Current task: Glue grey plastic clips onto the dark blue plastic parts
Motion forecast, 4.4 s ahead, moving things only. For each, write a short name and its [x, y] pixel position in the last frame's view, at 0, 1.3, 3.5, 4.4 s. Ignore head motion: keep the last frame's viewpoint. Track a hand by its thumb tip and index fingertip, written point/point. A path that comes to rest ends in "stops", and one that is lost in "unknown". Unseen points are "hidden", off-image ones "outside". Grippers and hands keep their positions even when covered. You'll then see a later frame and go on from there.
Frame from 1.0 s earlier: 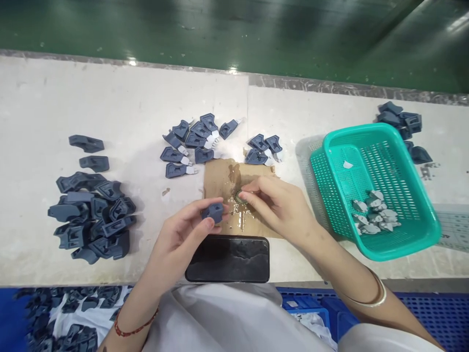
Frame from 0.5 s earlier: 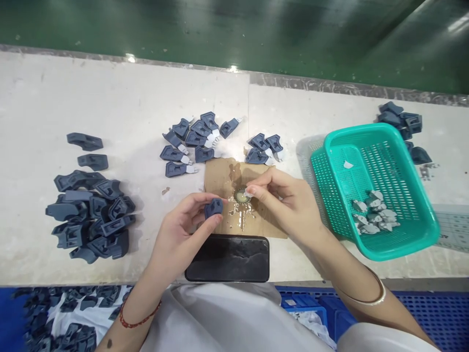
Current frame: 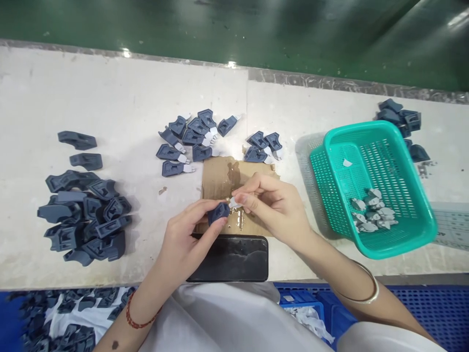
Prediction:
dark blue plastic part: [218, 213] [213, 214] [170, 178] [170, 178]
dark blue plastic part: [77, 140] [77, 140] [146, 194] [203, 209]
grey plastic clip: [235, 202] [226, 210] [186, 174] [186, 174]
grey plastic clip: hidden hidden [372, 194] [250, 193]
left hand: [223, 218]/[226, 208] [221, 213]/[227, 212] [157, 190]/[150, 187] [207, 211]/[206, 201]
right hand: [232, 195]/[235, 204] [225, 208]/[237, 222] [370, 192]/[363, 183] [246, 199]/[245, 198]

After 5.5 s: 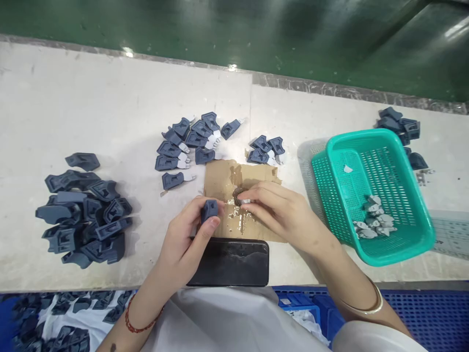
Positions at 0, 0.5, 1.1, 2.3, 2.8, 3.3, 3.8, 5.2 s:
dark blue plastic part: [210, 209] [223, 220] [221, 222] [166, 181] [166, 185] [138, 163] stops
dark blue plastic part: [83, 161] [83, 161] [83, 161] [83, 161] [83, 161] [83, 161] hidden [204, 212]
grey plastic clip: [245, 201] [247, 210] [235, 216] [180, 181] [183, 180] [156, 167] stops
grey plastic clip: hidden hidden hidden hidden hidden [369, 207] [376, 195] [256, 190]
left hand: [215, 215]/[224, 210] [224, 221]/[229, 222] [225, 224]/[232, 225] [172, 189]/[181, 169] [170, 184]/[151, 146] [169, 169]/[138, 129] unknown
right hand: [244, 206]/[239, 204] [242, 211]/[245, 207] [231, 220]/[227, 217] [342, 188]/[336, 182] [360, 211]/[360, 194] [367, 207]/[363, 208] [380, 188]/[369, 180] [256, 183]/[256, 188]

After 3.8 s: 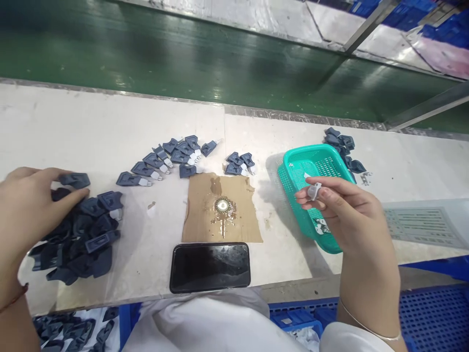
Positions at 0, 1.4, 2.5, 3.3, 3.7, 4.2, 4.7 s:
dark blue plastic part: hidden [187, 217] [193, 217] [203, 220] [202, 219] [201, 220] [201, 225]
grey plastic clip: [314, 192] [232, 197] [224, 206] [216, 215] [212, 218] [208, 219] [214, 216]
right hand: [314, 186]/[308, 181] [228, 189]/[230, 194] [219, 204]/[225, 213] [210, 204]/[216, 217] [207, 210]/[210, 220] [204, 211]/[209, 222] [207, 208]/[218, 223]

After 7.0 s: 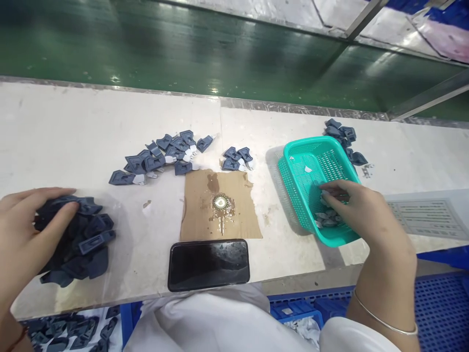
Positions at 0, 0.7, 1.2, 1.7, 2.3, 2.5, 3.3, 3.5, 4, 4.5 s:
dark blue plastic part: hidden hidden [99, 214] [183, 217] [184, 213] [184, 214] [183, 214] [191, 219] [194, 223] [192, 223]
grey plastic clip: hidden [295, 183] [232, 186] [226, 196] [218, 202] [217, 203] [225, 198] [223, 201] [207, 214] [202, 218]
right hand: [325, 196]/[319, 191] [284, 188]/[290, 179] [229, 187]/[221, 178] [222, 192]/[227, 201] [216, 198]/[225, 207] [215, 200]/[225, 208] [218, 188]/[229, 197] [216, 191]/[223, 199] [202, 207]/[205, 213] [197, 213]/[201, 225]

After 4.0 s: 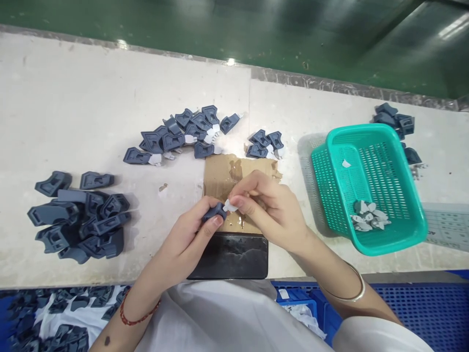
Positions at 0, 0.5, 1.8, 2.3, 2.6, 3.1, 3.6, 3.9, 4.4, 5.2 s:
dark blue plastic part: [215, 213] [213, 214] [165, 168] [167, 160] stops
dark blue plastic part: hidden hidden hidden hidden hidden hidden [87, 202] [81, 197] [130, 208] [217, 206]
grey plastic clip: [230, 205] [224, 209] [180, 168] [184, 161] stops
grey plastic clip: hidden hidden hidden [360, 204] [367, 191] [332, 174] [259, 175] [296, 154] [261, 180] [241, 195]
left hand: [219, 212]/[222, 223] [220, 212]/[221, 228] [173, 177]/[170, 167] [161, 167]/[151, 148] unknown
right hand: [228, 198]/[231, 205] [222, 204]/[225, 218] [358, 186]/[351, 184] [356, 202]/[359, 205] [362, 195]/[360, 190] [328, 170]/[326, 169] [254, 173]/[260, 178] [299, 147]/[301, 153] [262, 172]/[263, 182] [239, 191]/[248, 204]

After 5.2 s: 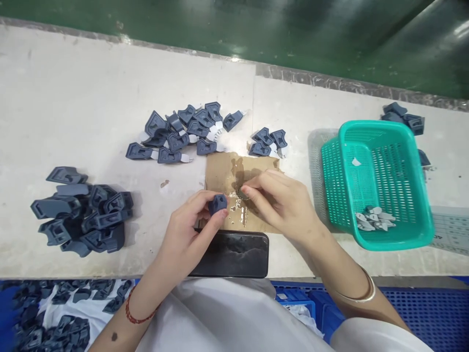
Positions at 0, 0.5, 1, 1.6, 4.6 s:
grey plastic clip: [243, 193] [247, 194] [235, 201] [227, 203] hidden
right hand: [241, 189]/[249, 202] [246, 181]/[256, 200] [231, 191]/[241, 207] [221, 195]/[236, 212] [247, 190]/[243, 193]

